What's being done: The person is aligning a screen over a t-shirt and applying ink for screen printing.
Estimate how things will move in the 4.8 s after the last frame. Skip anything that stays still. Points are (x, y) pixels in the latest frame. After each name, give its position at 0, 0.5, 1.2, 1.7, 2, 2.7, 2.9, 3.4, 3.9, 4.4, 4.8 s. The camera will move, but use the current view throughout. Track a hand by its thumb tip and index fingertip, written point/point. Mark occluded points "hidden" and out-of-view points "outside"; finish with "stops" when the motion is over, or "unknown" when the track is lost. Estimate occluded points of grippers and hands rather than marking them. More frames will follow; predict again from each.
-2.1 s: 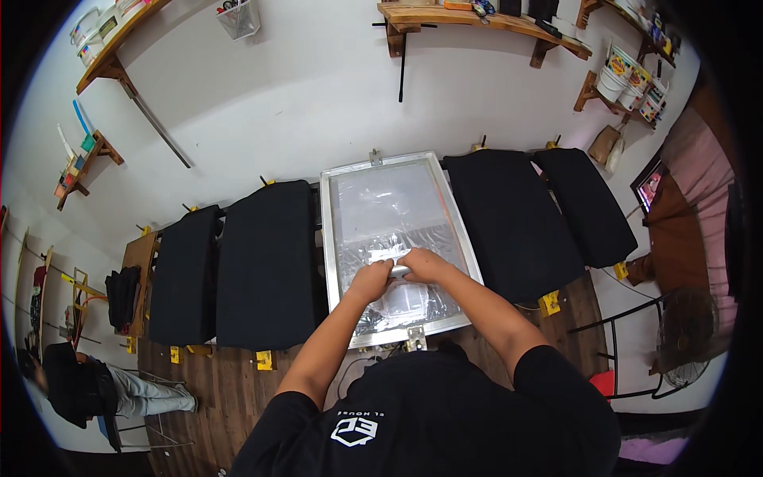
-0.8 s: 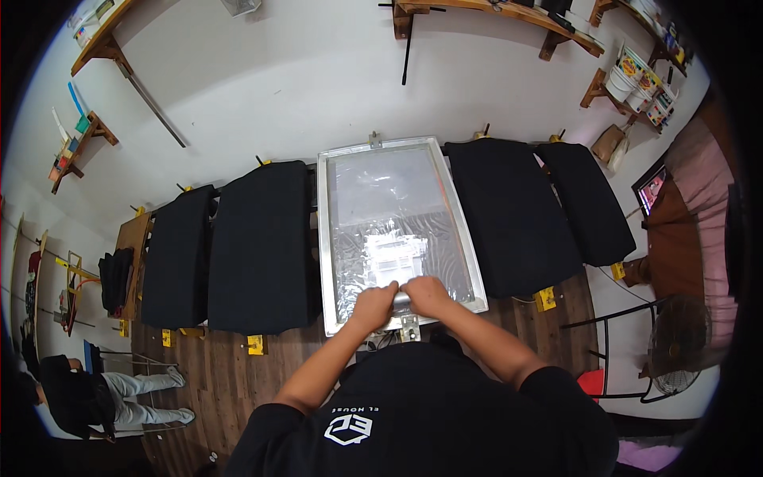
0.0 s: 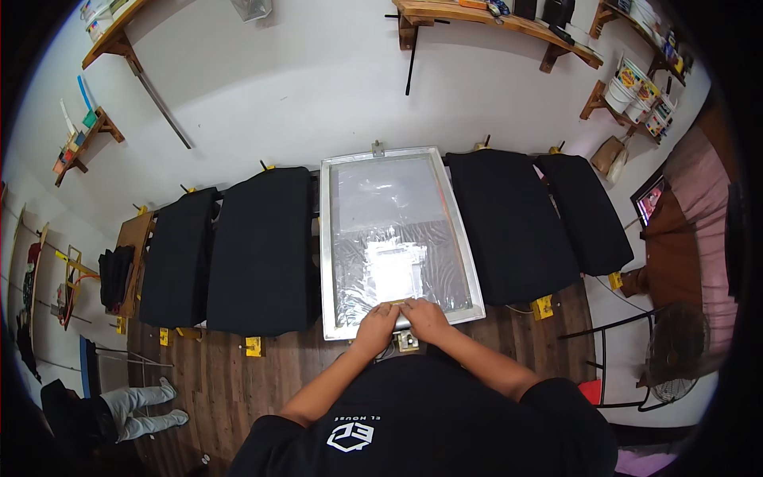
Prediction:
aluminum-handled squeegee: (401, 315) (392, 263) (398, 303) (391, 272) (395, 300) (389, 265) (390, 263) (397, 316) (388, 272) (396, 310) (392, 268)
left hand: (389, 320)/(396, 309) (379, 269)/(383, 260) (386, 306)/(388, 302) (380, 275)/(386, 271) (385, 304)/(391, 289) (379, 271)/(383, 266) (380, 270)/(382, 265) (385, 315)/(387, 312) (377, 275)/(383, 269) (385, 312)/(389, 305) (381, 274)/(384, 271)
right hand: (413, 319)/(402, 305) (405, 268)/(398, 262) (411, 307)/(407, 299) (404, 277)/(398, 270) (408, 301)/(401, 291) (403, 270)/(399, 264) (404, 268)/(400, 263) (410, 314)/(405, 309) (402, 276)/(397, 269) (409, 312)/(401, 302) (405, 276)/(401, 269)

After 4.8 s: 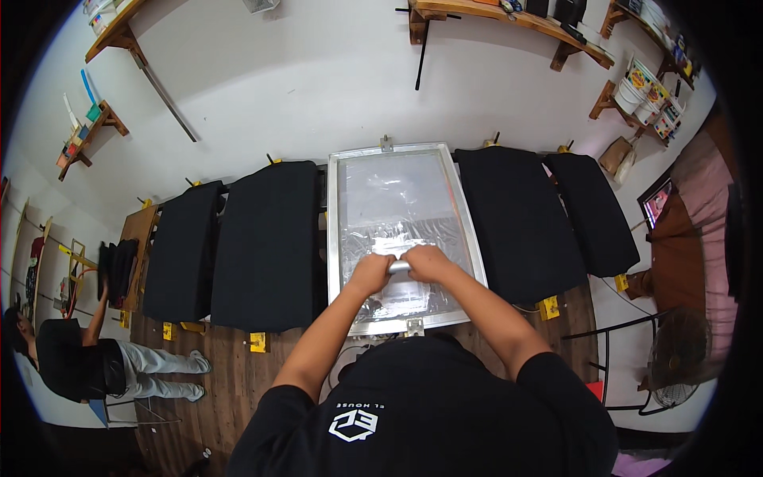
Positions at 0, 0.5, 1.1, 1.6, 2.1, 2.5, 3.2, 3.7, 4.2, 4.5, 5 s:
aluminum-handled squeegee: (399, 266) (396, 264) (399, 267) (403, 297) (404, 302) (395, 256) (405, 300) (405, 269) (405, 297) (405, 314) (398, 256)
left hand: (389, 271)/(391, 268) (388, 271)/(391, 266) (388, 276)/(392, 270) (390, 304)/(398, 285) (393, 305)/(395, 300) (385, 264)/(386, 256) (391, 301)/(393, 295) (393, 276)/(396, 271) (392, 306)/(402, 287) (391, 320)/(401, 302) (389, 263)/(393, 257)
right hand: (412, 274)/(408, 267) (410, 272)/(408, 266) (412, 277)/(407, 270) (416, 301)/(407, 289) (418, 303)/(410, 297) (410, 261)/(403, 256) (416, 301)/(410, 293) (417, 278)/(407, 268) (418, 307)/(408, 289) (419, 318)/(409, 304) (414, 262)/(408, 256)

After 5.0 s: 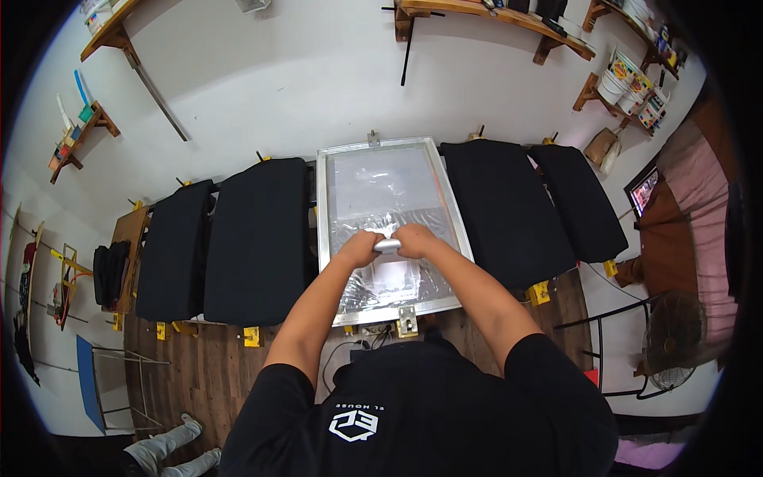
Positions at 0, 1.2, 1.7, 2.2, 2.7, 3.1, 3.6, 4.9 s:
aluminum-handled squeegee: (387, 246) (392, 258) (396, 285) (396, 300) (388, 250) (389, 256) (393, 297) (388, 261)
left hand: (379, 253)/(382, 247) (378, 266)/(387, 258) (381, 291)/(394, 274) (385, 305)/(395, 292) (379, 257)/(383, 251) (381, 264)/(386, 255) (383, 300)/(388, 291) (380, 270)/(387, 260)
right hand: (403, 252)/(397, 246) (404, 267)/(398, 258) (410, 291)/(402, 278) (412, 301)/(404, 292) (405, 256)/(399, 249) (405, 263)/(399, 255) (410, 300)/(402, 292) (404, 268)/(398, 261)

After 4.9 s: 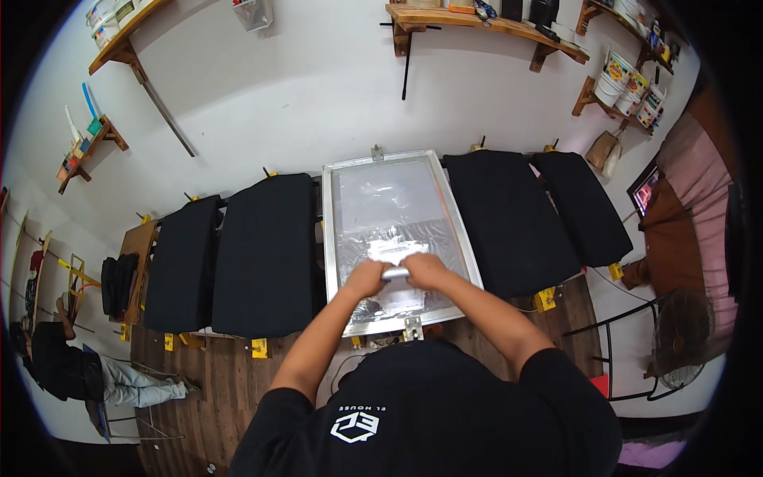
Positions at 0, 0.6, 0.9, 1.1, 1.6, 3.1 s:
aluminum-handled squeegee: (395, 273) (391, 261) (399, 296) (403, 312) (403, 309) (402, 315)
left hand: (386, 282)/(393, 272) (381, 267)/(387, 263) (385, 301)/(399, 286) (389, 316)/(403, 299) (389, 319)/(403, 298) (385, 332)/(398, 306)
right hand: (411, 280)/(405, 273) (407, 267)/(403, 262) (413, 294)/(408, 288) (417, 312)/(411, 303) (418, 313)/(410, 301) (433, 299)/(434, 258)

